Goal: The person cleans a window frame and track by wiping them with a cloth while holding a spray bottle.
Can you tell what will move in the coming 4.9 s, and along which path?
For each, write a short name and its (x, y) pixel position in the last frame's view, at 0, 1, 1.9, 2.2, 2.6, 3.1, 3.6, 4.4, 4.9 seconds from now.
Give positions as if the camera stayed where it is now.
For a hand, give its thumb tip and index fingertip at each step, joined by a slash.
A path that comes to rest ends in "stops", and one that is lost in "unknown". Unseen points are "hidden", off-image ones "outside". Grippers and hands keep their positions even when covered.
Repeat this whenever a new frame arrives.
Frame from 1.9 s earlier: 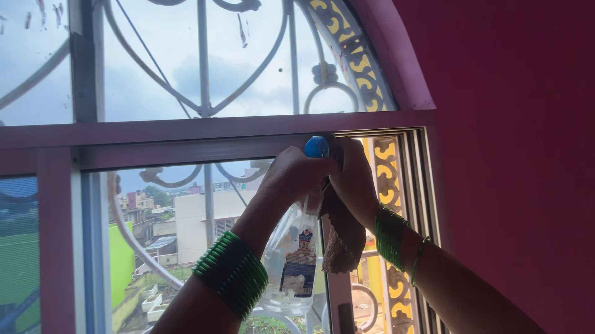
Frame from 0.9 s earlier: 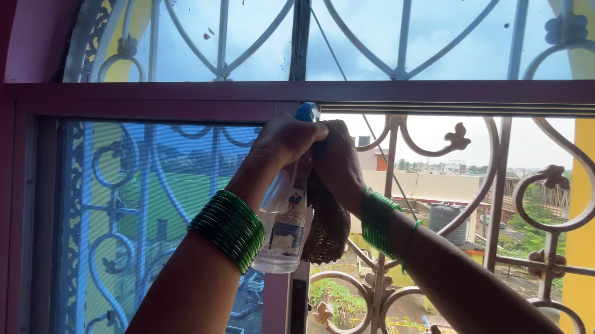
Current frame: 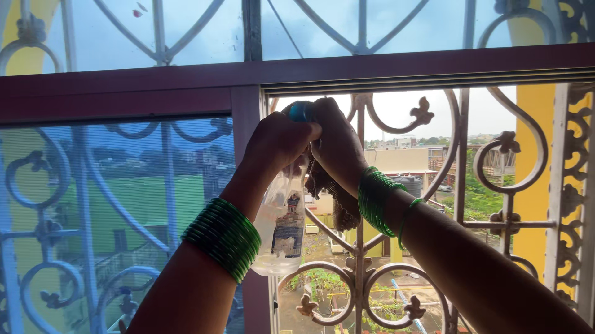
clear spray bottle with blue nozzle: (283, 204) (463, 198) (509, 186) (534, 178) (535, 177) (530, 168) (532, 168) (540, 180) (524, 179)
brown cloth: (331, 190) (517, 181) outside outside outside (577, 174) outside outside (578, 174)
left hand: (315, 129)/(306, 146) (510, 143)/(490, 148) (573, 137)/(543, 143) outside/(572, 124) outside/(572, 121) outside/(566, 112) outside/(573, 115) (594, 117)/(569, 126) (581, 105)/(552, 122)
right hand: (308, 129)/(309, 111) (506, 138)/(506, 125) outside outside outside (570, 112)/outside outside outside (570, 115)/(577, 85)

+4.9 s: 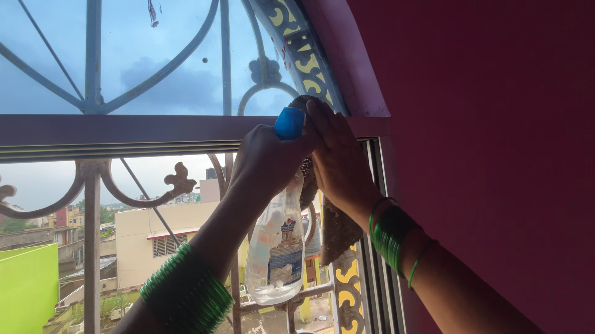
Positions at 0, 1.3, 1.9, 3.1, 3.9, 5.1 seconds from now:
clear spray bottle with blue nozzle: (277, 227) (281, 255) (266, 257) (296, 228) (288, 244) (288, 241)
brown cloth: (330, 213) (336, 221) (316, 219) (343, 246) (343, 253) (346, 181)
left hand: (310, 135)/(297, 155) (309, 183)/(296, 197) (294, 185)/(280, 198) (327, 173)/(308, 180) (312, 188)/(302, 195) (307, 182)/(302, 188)
right hand: (314, 147)/(305, 114) (342, 179)/(349, 142) (308, 181)/(297, 152) (341, 203)/(341, 194) (340, 195)/(338, 180) (352, 213)/(351, 188)

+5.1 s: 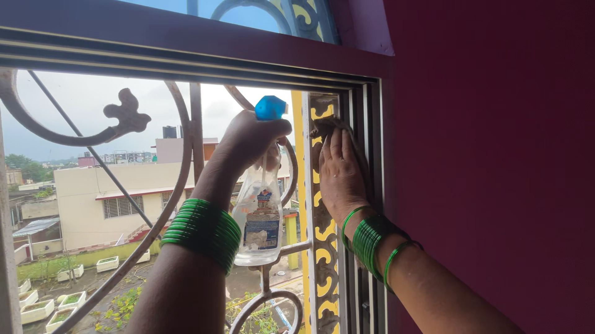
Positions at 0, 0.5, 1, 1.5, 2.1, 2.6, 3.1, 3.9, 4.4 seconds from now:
clear spray bottle with blue nozzle: (259, 197) (257, 193) (269, 192) (269, 188) (269, 188) (265, 188) (267, 192) stops
brown cloth: (327, 135) (324, 132) (316, 177) (314, 214) (307, 179) (303, 179) (316, 179) (302, 205) (315, 115)
left hand: (284, 130)/(278, 139) (281, 126)/(276, 134) (297, 124)/(287, 133) (290, 125)/(287, 131) (293, 123)/(289, 130) (285, 120)/(284, 126) (288, 125)/(287, 132) (285, 125)/(283, 133) (288, 128)/(281, 132)
right hand: (331, 170)/(332, 142) (322, 152)/(323, 151) (308, 108)/(319, 90) (311, 188)/(326, 156) (306, 121)/(321, 98) (310, 168)/(317, 142) (319, 151)/(329, 124) (309, 208)/(311, 178) (322, 116)/(320, 108)

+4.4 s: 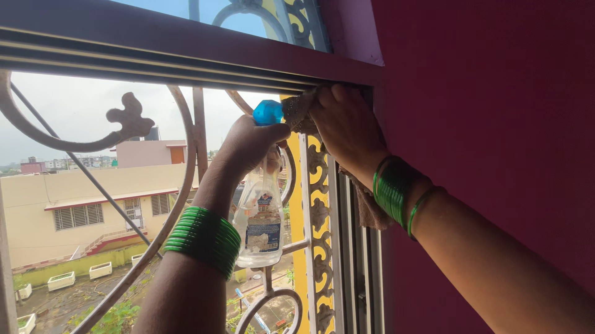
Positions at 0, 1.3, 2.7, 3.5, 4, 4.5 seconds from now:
clear spray bottle with blue nozzle: (260, 199) (251, 204) (256, 259) (247, 270) (293, 220) (260, 234)
brown cloth: (311, 121) (353, 183) (322, 162) (326, 205) (311, 166) (319, 125)
left hand: (285, 134)/(277, 138) (282, 143)/(275, 148) (290, 185)/(285, 193) (291, 191)/(285, 197) (294, 157)/(294, 161) (288, 170)/(283, 174)
right hand: (318, 121)/(316, 114) (331, 134)/(333, 133) (332, 167)/(339, 150) (324, 154)/(316, 149) (311, 164)/(304, 151) (300, 146)/(315, 135)

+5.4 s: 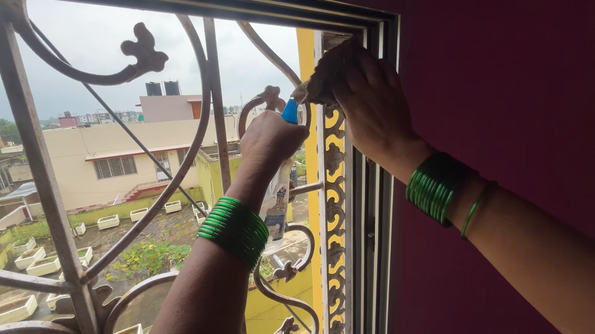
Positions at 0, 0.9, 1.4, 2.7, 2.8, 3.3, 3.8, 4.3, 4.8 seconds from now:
clear spray bottle with blue nozzle: (277, 190) (275, 187) (273, 194) (263, 194) (264, 192) (274, 194) (276, 196) (283, 224) (278, 223)
brown cloth: (330, 76) (328, 194) (327, 122) (343, 165) (344, 185) (331, 135) (339, 191) (374, 119) (348, 117)
left hand: (302, 134)/(284, 133) (296, 138)/(283, 137) (300, 139)/(282, 139) (293, 140)/(278, 140) (294, 141)/(281, 144) (306, 141)/(289, 141) (308, 144)/(295, 149) (327, 174)/(308, 178) (315, 170)/(300, 175)
right hand: (344, 106)/(338, 89) (341, 201)/(340, 194) (313, 157)/(320, 134) (356, 158)/(358, 161) (354, 180)/(357, 181) (344, 139)/(338, 126) (341, 208)/(336, 197) (388, 133)/(387, 120) (351, 138)/(361, 116)

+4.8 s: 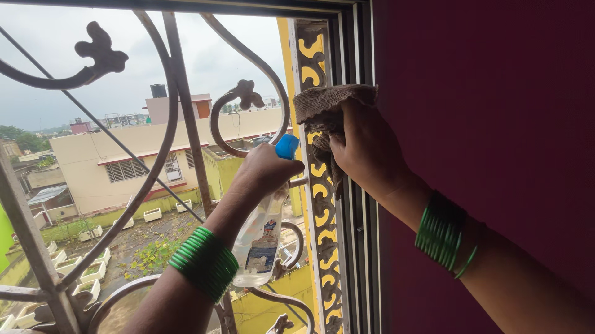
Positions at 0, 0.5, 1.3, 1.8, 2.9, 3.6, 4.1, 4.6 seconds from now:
clear spray bottle with blue nozzle: (263, 225) (265, 238) (263, 233) (263, 236) (255, 268) (255, 269) (257, 268) (251, 268)
brown cloth: (327, 113) (322, 188) (324, 150) (326, 216) (325, 214) (331, 180) (346, 227) (322, 206)
left hand: (299, 169)/(285, 174) (301, 183)/(287, 189) (303, 183)/(289, 189) (303, 185)/(290, 189) (290, 217)/(279, 222) (276, 220)/(275, 223) (274, 221)/(274, 219) (270, 219)/(271, 218)
right hand: (331, 134)/(341, 111) (324, 206)/(320, 178) (334, 166)/(342, 160) (330, 235)/(329, 215) (329, 232)/(330, 211) (342, 185)/(338, 176) (354, 241)/(352, 237) (327, 218)/(325, 211)

